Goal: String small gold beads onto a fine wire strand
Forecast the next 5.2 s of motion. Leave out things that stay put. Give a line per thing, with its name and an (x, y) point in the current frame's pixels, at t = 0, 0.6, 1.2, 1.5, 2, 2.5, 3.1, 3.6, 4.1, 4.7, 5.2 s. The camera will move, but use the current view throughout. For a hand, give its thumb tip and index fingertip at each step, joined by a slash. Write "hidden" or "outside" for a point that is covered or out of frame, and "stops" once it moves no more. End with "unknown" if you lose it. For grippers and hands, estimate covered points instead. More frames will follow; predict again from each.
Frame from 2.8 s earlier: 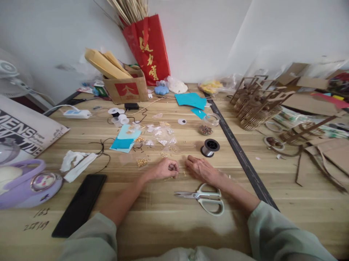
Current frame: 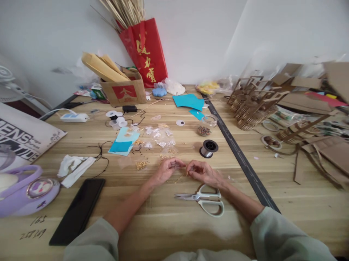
fine wire strand with gold beads: (179, 175) (182, 173) (191, 169) (192, 169) (193, 169) (191, 168) (186, 167) (186, 166) (184, 172) (186, 171) (188, 173)
left hand: (179, 170)/(185, 166) (176, 170)/(189, 169) (192, 179)/(192, 181) (192, 178)/(191, 179) (195, 179)/(193, 179) (191, 175)/(191, 177) (179, 165)/(181, 167) (183, 166)/(185, 163) (188, 173)/(186, 170) (187, 170)/(184, 171) (188, 172)/(188, 174)
right hand: (189, 174)/(188, 174) (190, 172)/(189, 172) (193, 163)/(193, 163) (194, 163)/(194, 163) (194, 163)/(194, 164) (194, 163)/(194, 163) (192, 166)/(192, 165) (191, 166)/(189, 165) (188, 171)/(187, 171) (188, 171)/(188, 169) (189, 173)/(190, 174)

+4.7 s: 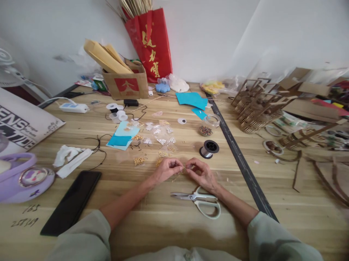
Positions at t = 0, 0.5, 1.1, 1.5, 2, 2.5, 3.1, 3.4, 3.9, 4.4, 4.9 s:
fine wire strand with gold beads: (184, 170) (186, 172) (187, 174) (188, 177) (185, 171) (186, 171) (187, 168) (183, 172) (180, 173) (183, 172) (187, 171)
left hand: (185, 169)/(182, 170) (187, 172)/(186, 174) (189, 176)/(187, 178) (188, 181)/(187, 184) (183, 174)/(181, 176) (182, 173)/(180, 175) (178, 178)/(178, 177) (171, 180)/(171, 182) (165, 177)/(163, 182) (172, 176)/(173, 179) (182, 176)/(181, 177)
right hand: (187, 170)/(186, 168) (187, 172)/(189, 173) (190, 175)/(188, 176) (192, 176)/(191, 178) (190, 172)/(189, 173) (192, 171)/(192, 173) (201, 167)/(199, 169) (198, 171)/(198, 174) (197, 174)/(198, 176) (198, 175)/(199, 176) (198, 177)/(198, 178)

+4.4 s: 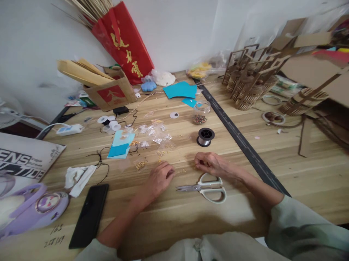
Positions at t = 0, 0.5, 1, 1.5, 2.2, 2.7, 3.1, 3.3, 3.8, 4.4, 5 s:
fine wire strand with gold beads: (183, 167) (187, 164) (179, 166) (177, 168) (180, 173) (178, 177) (177, 177) (178, 177) (176, 177) stops
left hand: (173, 173)/(174, 175) (183, 170)/(182, 172) (173, 165)/(175, 167) (167, 177)/(167, 182) (176, 181)/(178, 179) (173, 176)/(180, 176) (168, 181)/(178, 173) (168, 181)/(177, 172) (166, 180)/(175, 172) stops
right hand: (197, 167)/(198, 167) (197, 168)/(199, 169) (196, 171)/(196, 171) (195, 170)/(195, 171) (194, 170)/(195, 170) (192, 183)/(192, 187) (196, 202)/(186, 201) (199, 208)/(190, 209) (189, 197)/(184, 197) (186, 200)/(181, 198) (185, 197)/(179, 195)

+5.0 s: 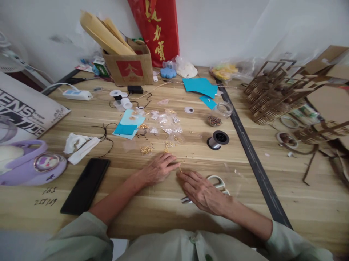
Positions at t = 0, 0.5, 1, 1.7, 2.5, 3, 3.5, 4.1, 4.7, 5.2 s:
left hand: (170, 169)/(180, 166) (170, 168)/(181, 165) (172, 172)/(182, 174) (198, 165)/(195, 159) (196, 156)/(193, 155) (195, 156)/(196, 156) (194, 159)/(196, 159) (192, 159)/(192, 160) stops
right hand: (187, 192)/(181, 188) (184, 198)/(178, 195) (195, 177)/(194, 178) (196, 162)/(195, 162) (199, 156)/(197, 156) (198, 159)/(194, 151) (197, 159)/(194, 158) stops

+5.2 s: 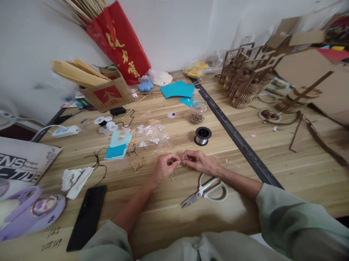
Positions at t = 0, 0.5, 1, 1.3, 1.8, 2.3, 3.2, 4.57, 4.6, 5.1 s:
left hand: (180, 162)/(180, 163) (180, 162)/(180, 163) (175, 164)/(177, 165) (175, 168)/(176, 168) (174, 166)/(175, 167) (174, 166)/(176, 166) (175, 163)/(178, 163) (185, 158)/(185, 160) stops
right hand: (183, 163)/(183, 163) (183, 163)/(183, 164) (186, 166)/(186, 167) (186, 175)/(188, 178) (185, 178)/(186, 180) (186, 159)/(186, 161) (187, 157)/(187, 158) stops

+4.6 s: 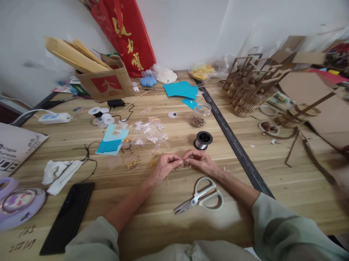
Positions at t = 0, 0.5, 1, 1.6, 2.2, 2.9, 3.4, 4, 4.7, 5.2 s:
left hand: (184, 162)/(184, 163) (184, 162)/(182, 163) (184, 163)/(182, 163) (184, 163)/(184, 164) (185, 166)/(184, 165) (185, 166)/(183, 165) (185, 166)/(183, 165) (184, 165)/(182, 165) (180, 160)/(177, 160) (183, 165)/(181, 166)
right hand: (186, 161)/(184, 161) (185, 163)/(184, 161) (184, 163)/(184, 161) (185, 164)/(185, 162) (186, 165)/(186, 162) (185, 165)/(185, 164) (185, 165)/(185, 164) (184, 164)/(185, 164) (195, 172)/(196, 174) (190, 167)/(190, 168)

